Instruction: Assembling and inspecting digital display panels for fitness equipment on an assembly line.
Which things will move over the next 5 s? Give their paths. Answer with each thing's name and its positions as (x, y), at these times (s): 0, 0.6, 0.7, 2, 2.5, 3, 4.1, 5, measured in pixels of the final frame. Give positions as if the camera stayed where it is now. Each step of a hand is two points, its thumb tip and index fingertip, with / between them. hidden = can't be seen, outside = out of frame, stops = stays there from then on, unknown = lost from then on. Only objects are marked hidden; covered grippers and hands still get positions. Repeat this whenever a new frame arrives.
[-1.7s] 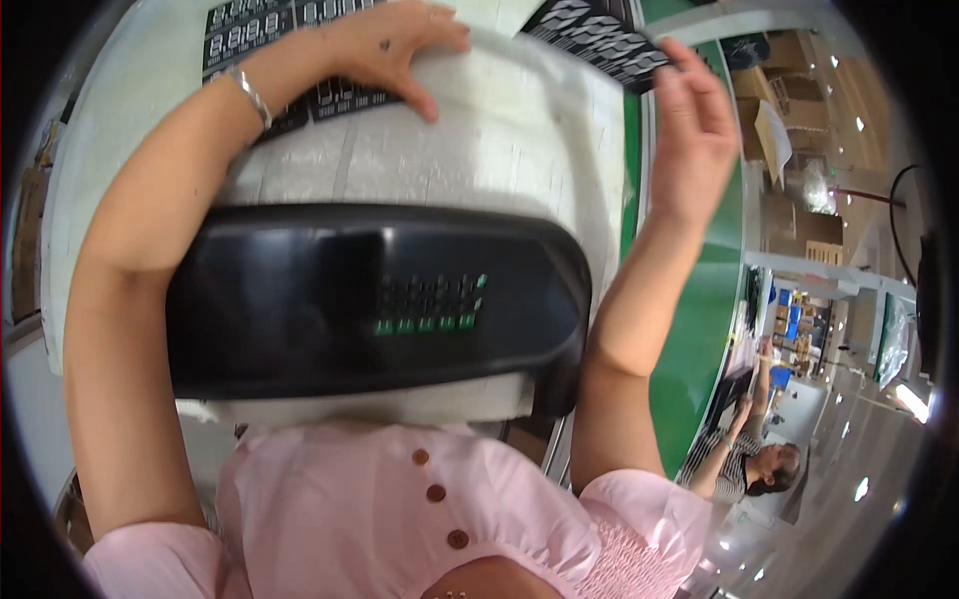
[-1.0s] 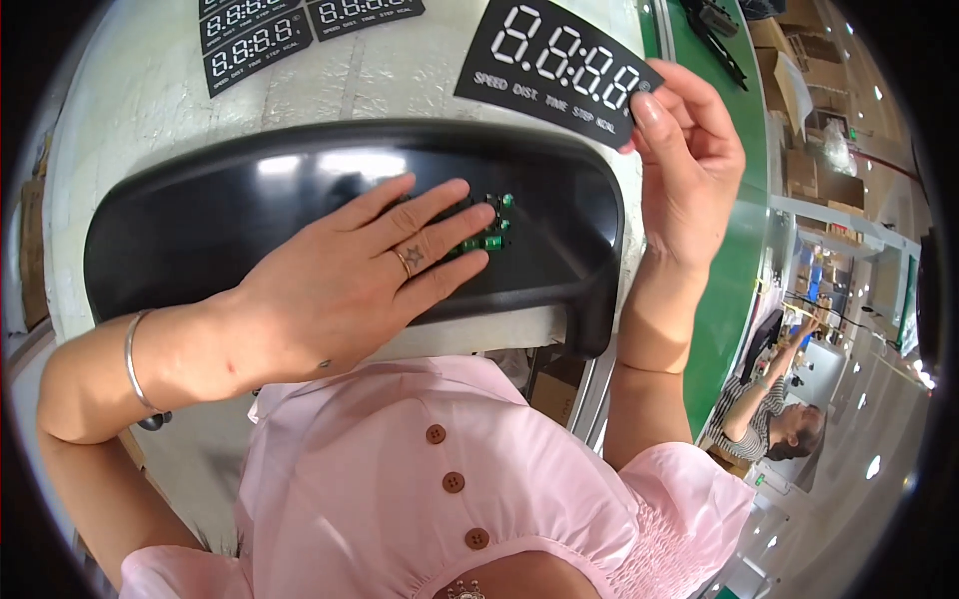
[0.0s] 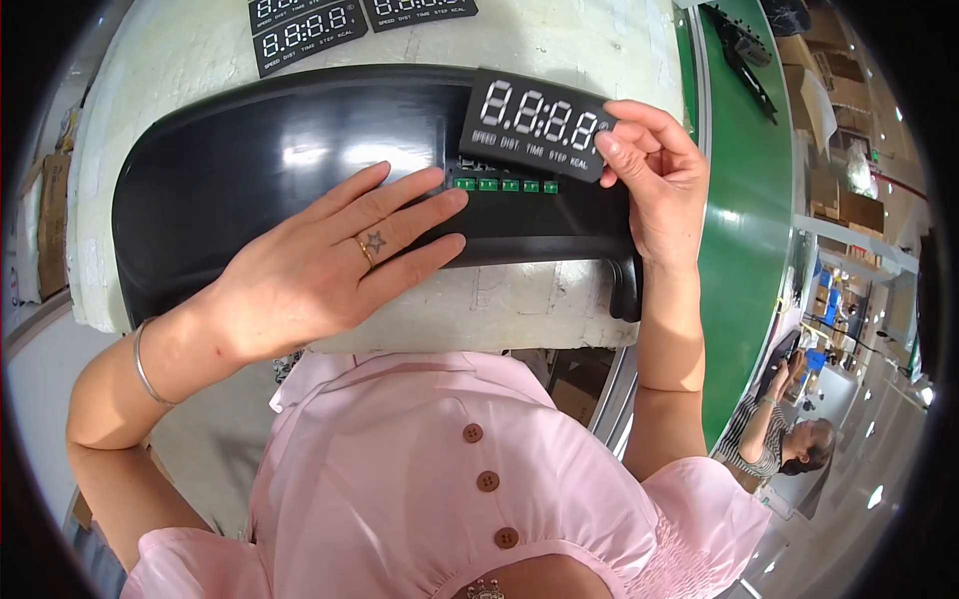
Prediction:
black digit display sticker: (539, 126) (510, 154) (511, 154) (520, 157) (515, 157) (508, 158) (502, 162) (498, 163)
left hand: (377, 278)/(443, 235) (408, 238)/(434, 79) (410, 239)/(434, 80) (423, 244)/(438, 83) (416, 247)/(424, 114) (423, 253)/(426, 130) (371, 271)/(426, 142) (361, 276)/(430, 142)
right hand: (602, 139)/(608, 105) (571, 157)/(575, 120) stops

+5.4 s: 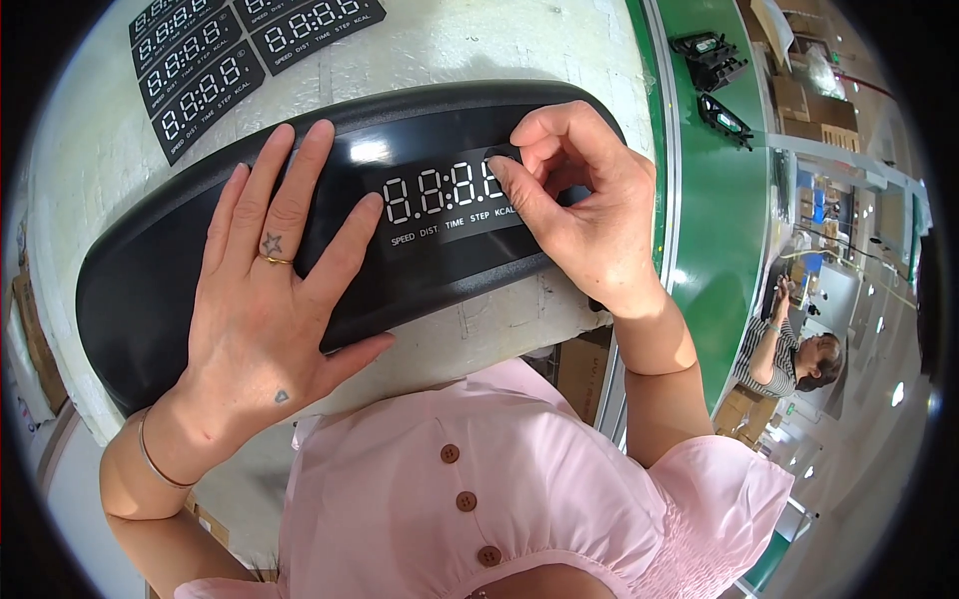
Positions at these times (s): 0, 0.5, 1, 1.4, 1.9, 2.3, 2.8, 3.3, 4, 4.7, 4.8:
black plastic console housing: (352, 225) (352, 225) (352, 225) (352, 225) (338, 231) (775, 398) (822, 249) (750, 59) outside stops
black digit display sticker: (447, 198) (444, 200) (443, 198) (439, 195) (387, 199) (677, 333) hidden hidden hidden hidden hidden
clear sheet of display stickers: (240, 45) (240, 45) (240, 45) (240, 45) (240, 45) (240, 45) (240, 45) (240, 45) (240, 45) (191, 53) (189, 58)
left hand: (345, 342)/(366, 203) (344, 340)/(364, 208) (321, 351)/(370, 258) (313, 317)/(282, 273) (325, 358)/(322, 276) (389, 371)/(453, 367) (369, 289)/(434, 244) (451, 271)/(475, 217) (446, 122)/(452, 71) outside outside
right hand: (504, 167)/(521, 143) (519, 158)/(560, 101) (477, 234)/(495, 94) (419, 226)/(391, 83) (307, 155)/(335, 133) (647, 404)/(659, 170) (788, 241)/(801, 254) (745, 93)/(762, 90) (656, 21)/(657, 8) outside outside

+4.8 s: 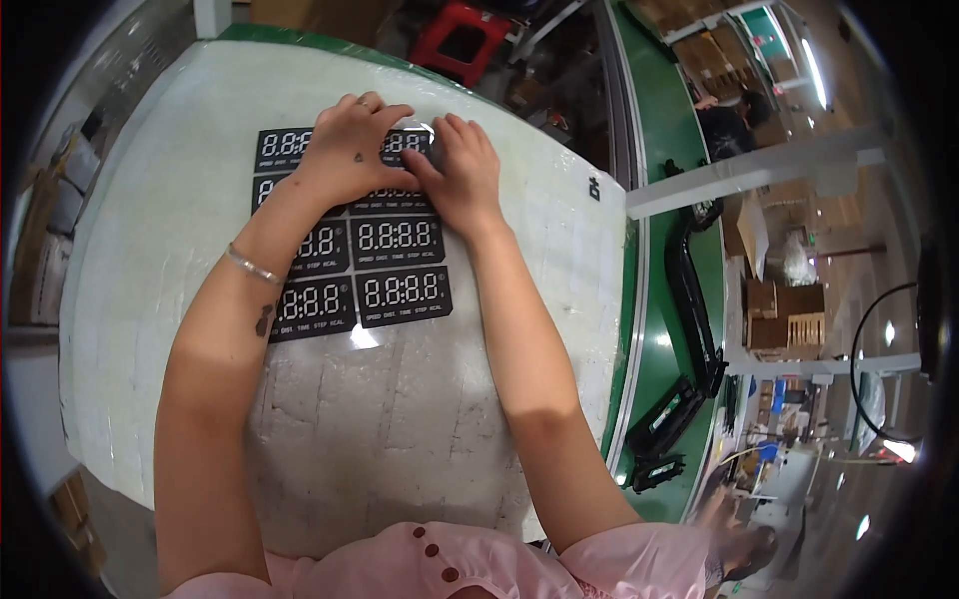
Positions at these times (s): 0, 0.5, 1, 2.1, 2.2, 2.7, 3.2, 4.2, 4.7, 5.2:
clear sheet of display stickers: (349, 222) (374, 251) (403, 241) (415, 226) (414, 225) (409, 230) (405, 232) (384, 239) (329, 217) (333, 225)
black digit display sticker: (397, 148) (413, 163) (431, 156) (437, 141) (433, 139) (426, 142) (426, 144) (529, 152) (712, 256) (695, 269)
black plastic console housing: (704, 207) (704, 207) (704, 207) (704, 207) (704, 207) (704, 207) (704, 207) (704, 207) (704, 207) (702, 267)
left hand: (413, 176)/(411, 116) (422, 125)/(426, 119) (438, 119)/(448, 116) (431, 103)/(445, 98) (428, 99)/(442, 94) (418, 101)/(431, 98) (421, 103)/(433, 98) (386, 88)/(395, 84) (321, 91)/(347, 84) (331, 103)/(353, 94)
right hand: (412, 155)/(444, 117) (455, 135)/(471, 112) (461, 132)/(480, 112) (458, 135)/(475, 108) (457, 135)/(470, 109) (452, 135)/(470, 111) (451, 144)/(458, 135) (501, 144)/(521, 134) (646, 287)/(697, 282) (668, 298)/(704, 288)

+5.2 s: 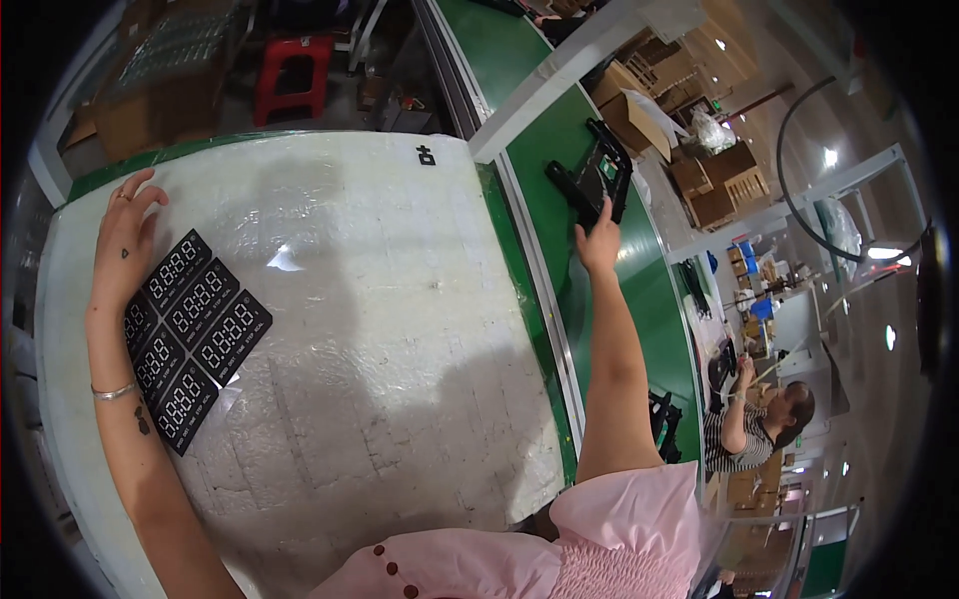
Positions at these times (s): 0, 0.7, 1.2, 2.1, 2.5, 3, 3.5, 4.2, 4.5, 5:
black digit display sticker: (595, 183) (676, 331) (778, 327) (536, 308) (450, 364) (366, 436) (371, 449) stops
black plastic console housing: (602, 177) (662, 321) (354, 360) (286, 458) stops
left hand: (139, 223)/(150, 204) (488, 400)/(552, 378) (143, 564)/(57, 463) (519, 585)/(532, 529) (470, 590)/(495, 552) (322, 533)/(266, 459) (338, 526)/(276, 447) (329, 508)/(276, 450) stops
right hand: (580, 225)/(614, 197) (618, 382)/(694, 333) (699, 380)/(743, 349) (557, 359)/(553, 332) (504, 387)/(517, 367) (415, 432)/(401, 394) (414, 447)/(402, 409) stops

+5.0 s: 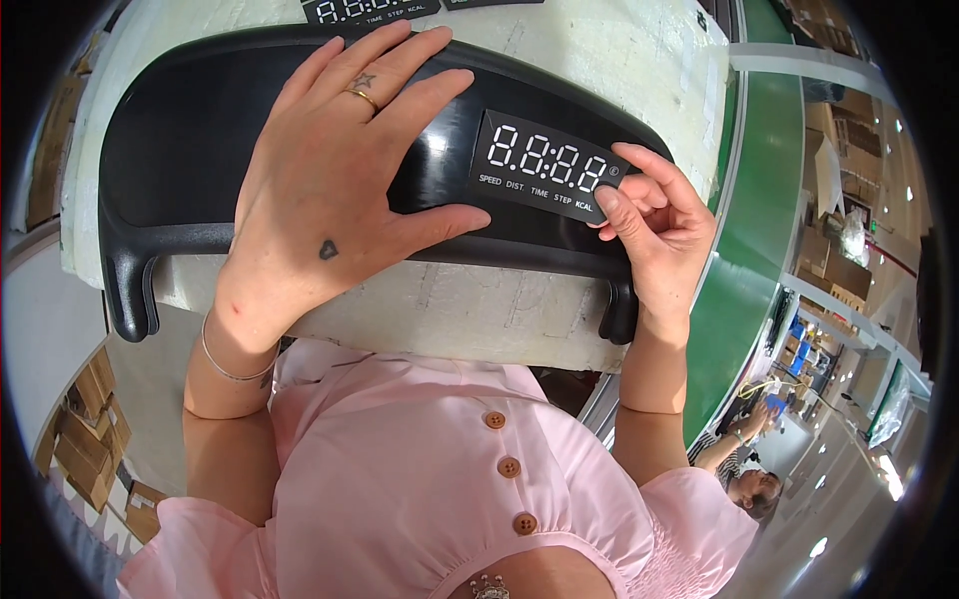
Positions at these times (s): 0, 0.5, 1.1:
left hand: (447, 202)/(462, 77) (446, 211)/(460, 126) (443, 214)/(458, 126)

